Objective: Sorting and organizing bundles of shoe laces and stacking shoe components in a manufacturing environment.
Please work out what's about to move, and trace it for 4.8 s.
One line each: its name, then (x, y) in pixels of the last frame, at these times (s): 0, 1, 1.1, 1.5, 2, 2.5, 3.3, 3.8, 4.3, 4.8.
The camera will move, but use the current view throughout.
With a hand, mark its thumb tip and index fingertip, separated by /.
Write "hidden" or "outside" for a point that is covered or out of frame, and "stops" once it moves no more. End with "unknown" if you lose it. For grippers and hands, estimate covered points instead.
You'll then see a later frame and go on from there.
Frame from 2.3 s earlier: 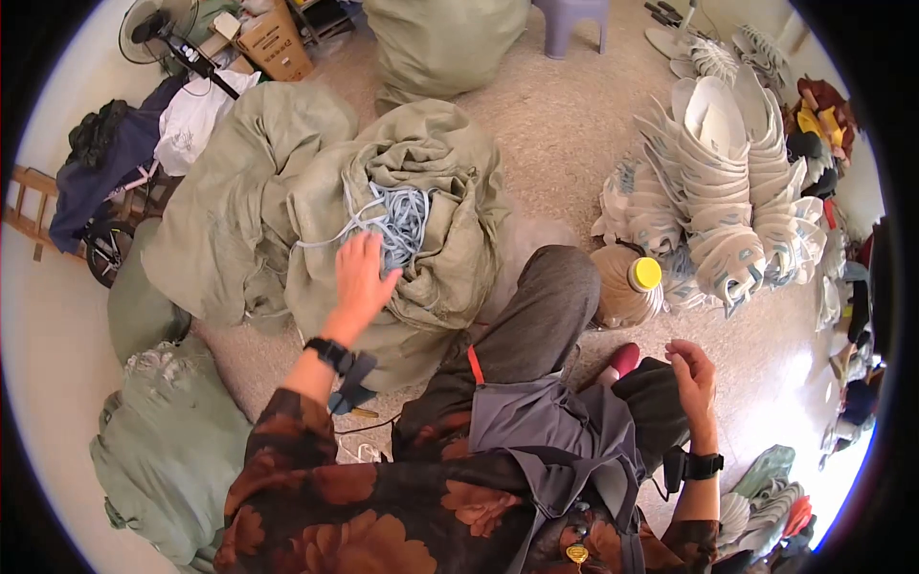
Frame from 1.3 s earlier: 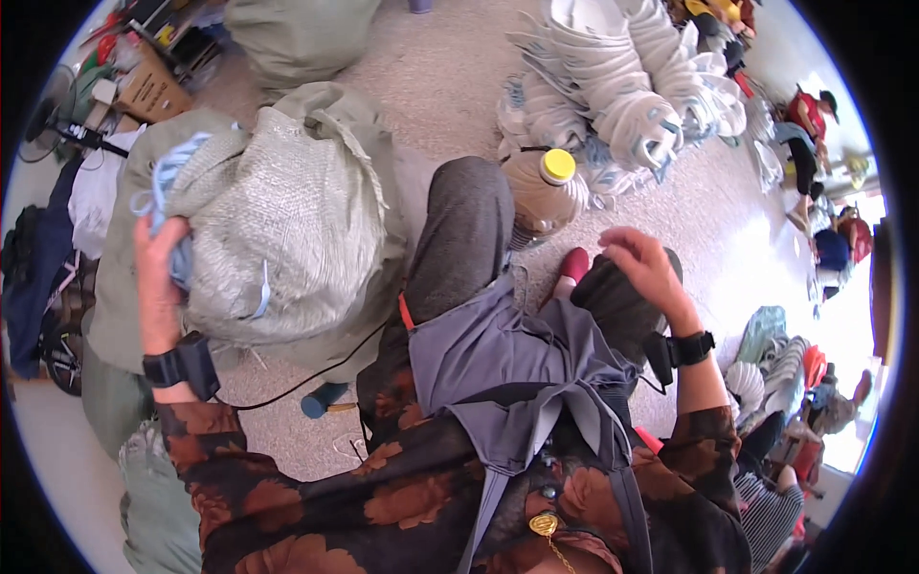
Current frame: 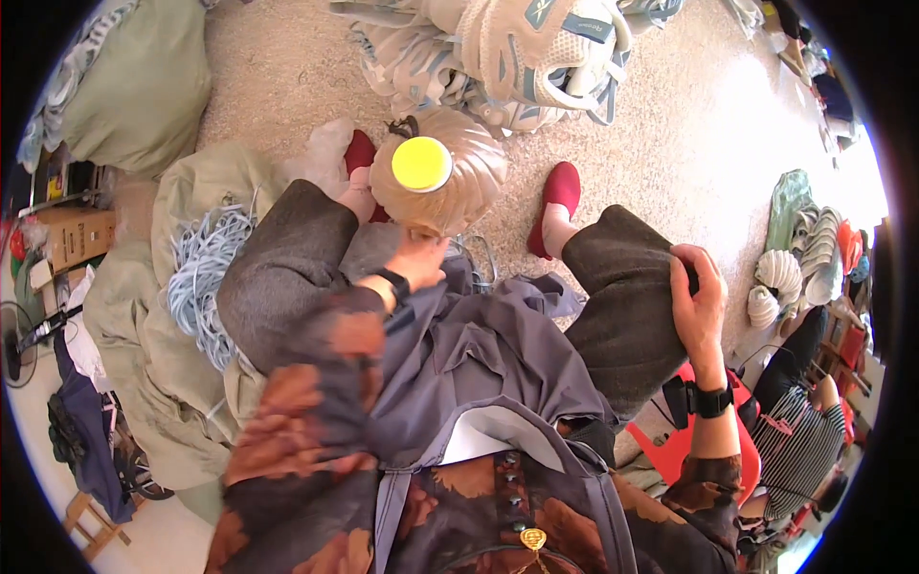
light blue shoelace: (481, 258) (481, 258) (481, 258) (488, 263) (578, 296) (368, 564) (461, 440) (394, 456) (353, 457) outside
left hand: (443, 278)/(443, 248) (464, 290)/(467, 279) (475, 283)/(481, 276) (451, 290)/(454, 288) (556, 240)/(569, 254) outside/(423, 565) (186, 408)/(190, 419) (216, 405)/(226, 403) (186, 408)/(206, 413) (198, 441)/(214, 451)
right hand: (680, 263)/(680, 251) (679, 265)/(678, 252) (679, 266)/(678, 254) (677, 262)/(676, 249) (638, 272)/(644, 235) (535, 373)/(543, 293) (742, 391)/(734, 402) (776, 331)/(774, 337) (731, 286)/(731, 277) (356, 529)/(341, 506)

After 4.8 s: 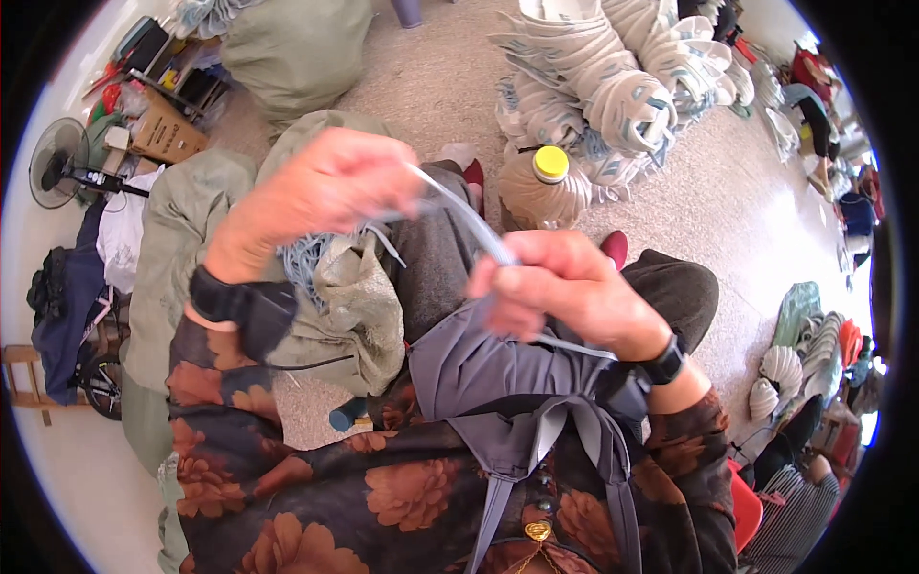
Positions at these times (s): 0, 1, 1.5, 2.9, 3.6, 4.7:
bundle of light blue shoelaces: (304, 258) (304, 258) (304, 258) (333, 196) (353, 254) (394, 259)
light blue shoelace: (474, 222) (475, 363) (545, 346) (437, 280) (457, 295) (420, 357)
left hand: (394, 177)/(386, 202) (229, 344)/(220, 340) (304, 255)/(301, 256) (355, 231)/(358, 204) (330, 235)/(346, 205) (380, 281)/(416, 231)
right hand: (516, 273)/(494, 272) (808, 358)/(811, 331) (730, 315)/(727, 306) (552, 250)/(529, 284) (495, 176)/(480, 183) (446, 236)/(436, 232)

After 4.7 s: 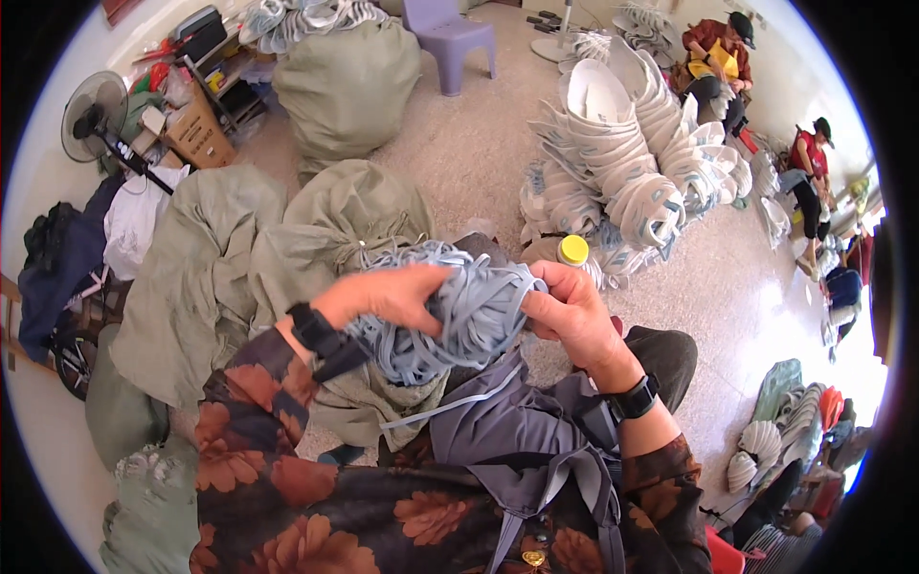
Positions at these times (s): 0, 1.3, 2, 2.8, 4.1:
bundle of light blue shoelaces: (448, 313) (284, 181) (432, 288) (436, 286) (371, 275)
light blue shoelace: (495, 390) (513, 392) (521, 382) (511, 384) (605, 387)
left hand: (437, 329)/(474, 292) (200, 83)/(231, 76) (501, 279)/(486, 265) (515, 321)/(509, 279) (650, 320)/(655, 337)
right hand: (518, 298)/(508, 295) (606, 308)/(591, 314) (566, 312)/(561, 314) (564, 299)/(563, 306) (656, 336)/(649, 333)

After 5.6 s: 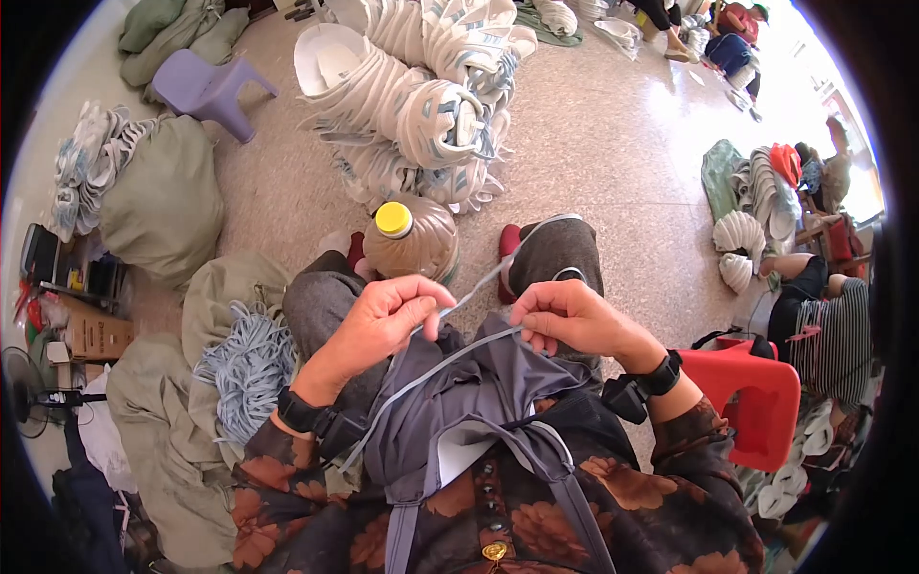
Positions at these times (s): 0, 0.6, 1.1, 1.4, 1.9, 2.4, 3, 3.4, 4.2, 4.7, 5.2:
light blue shoelace: (445, 364) (479, 325) (445, 359) (434, 362) (483, 287) (493, 291) (492, 281) (499, 282) (510, 266) (515, 258) (537, 247)
light blue shoelace: (495, 270) (476, 334) (466, 306) (473, 295) (488, 282) (489, 288) (452, 281) (475, 275) (509, 265) (513, 257) (540, 247)
left hand: (436, 304)/(453, 310) (463, 377)/(471, 375) (376, 391)/(378, 391) (419, 337)/(423, 326) (487, 314)/(493, 308) (472, 288)/(491, 286) (442, 258)/(458, 256) (486, 232)/(485, 224) (503, 253)/(503, 252) (505, 262)/(505, 250) (516, 272)/(514, 294)
right hand: (526, 323)/(515, 324) (481, 312)/(465, 322) (568, 227)/(554, 240) (519, 263)/(508, 281) (495, 291)/(485, 296) (500, 286)/(482, 297) (524, 267)/(507, 270) (537, 257)/(521, 255) (522, 254)/(513, 248) (517, 253)/(514, 255) (606, 179)/(583, 184)

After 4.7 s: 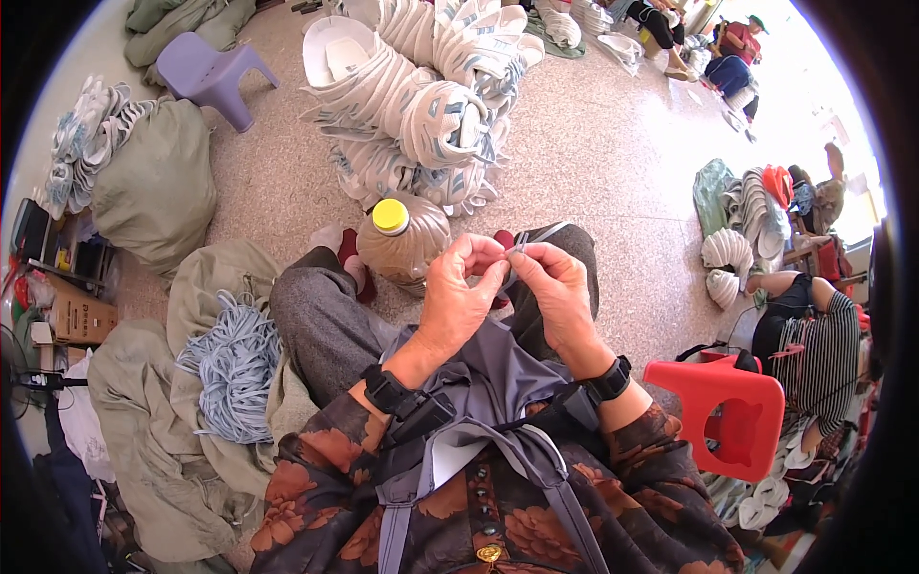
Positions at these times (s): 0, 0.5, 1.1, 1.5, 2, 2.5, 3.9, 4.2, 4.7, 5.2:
light blue shoelace: (514, 258) (542, 245) (524, 280) (483, 286) (515, 230) (457, 259) (460, 258) (439, 267) (411, 302) (420, 310)
light blue shoelace: (511, 258) (542, 248) (526, 294) (484, 289) (516, 232) (458, 262) (461, 260) (440, 269) (413, 305) (422, 313)
left hand: (503, 263)/(503, 251) (517, 271)/(512, 293) (417, 311)/(409, 339) (480, 287)/(464, 312) (375, 307)/(367, 333) (306, 325)/(299, 355) (374, 326)/(376, 348) (339, 349)/(349, 358) (319, 379)/(330, 381) (321, 351)/(331, 350)
right hand: (516, 254)/(512, 256) (609, 186)/(586, 189) (711, 192)/(703, 185) (512, 291)/(506, 297) (751, 145)/(733, 127) (747, 167)/(740, 170) (600, 180)/(583, 183) (572, 188)/(558, 195) (542, 241)/(543, 246) (542, 291)/(545, 294)

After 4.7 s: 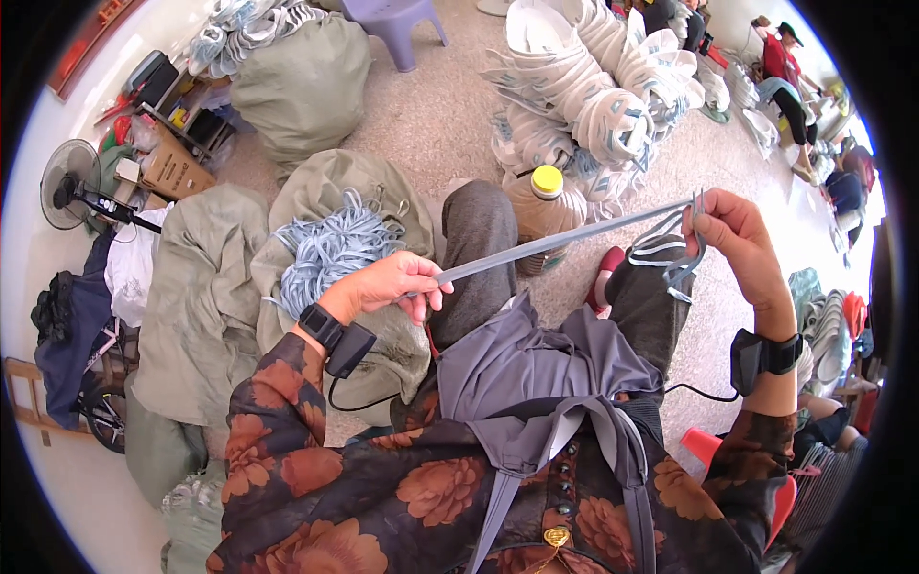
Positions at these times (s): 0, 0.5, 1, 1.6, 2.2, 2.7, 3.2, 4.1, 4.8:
light blue shoelace: (574, 235) (563, 257) (562, 253) (596, 227) (613, 218) (684, 173) (726, 175) (616, 288) (685, 227)
light blue shoelace: (574, 238) (563, 260) (562, 256) (596, 229) (613, 221) (684, 173) (725, 178) (615, 291) (685, 230)
left hand: (439, 284)/(447, 292) (442, 268)/(450, 272) (481, 249)/(485, 235) (481, 254)/(478, 261) (550, 241)/(562, 204) (686, 155)/(708, 140) (638, 236)/(626, 270) (625, 266)/(602, 274) (594, 234)/(573, 254)
right hand: (697, 218)/(694, 225) (674, 272)/(674, 278) (618, 250)/(621, 255) (671, 234)/(670, 246) (640, 241)/(638, 248) (699, 120)/(675, 120) (817, 105)/(801, 97) (670, 276)/(658, 276) (796, 231)/(791, 230)

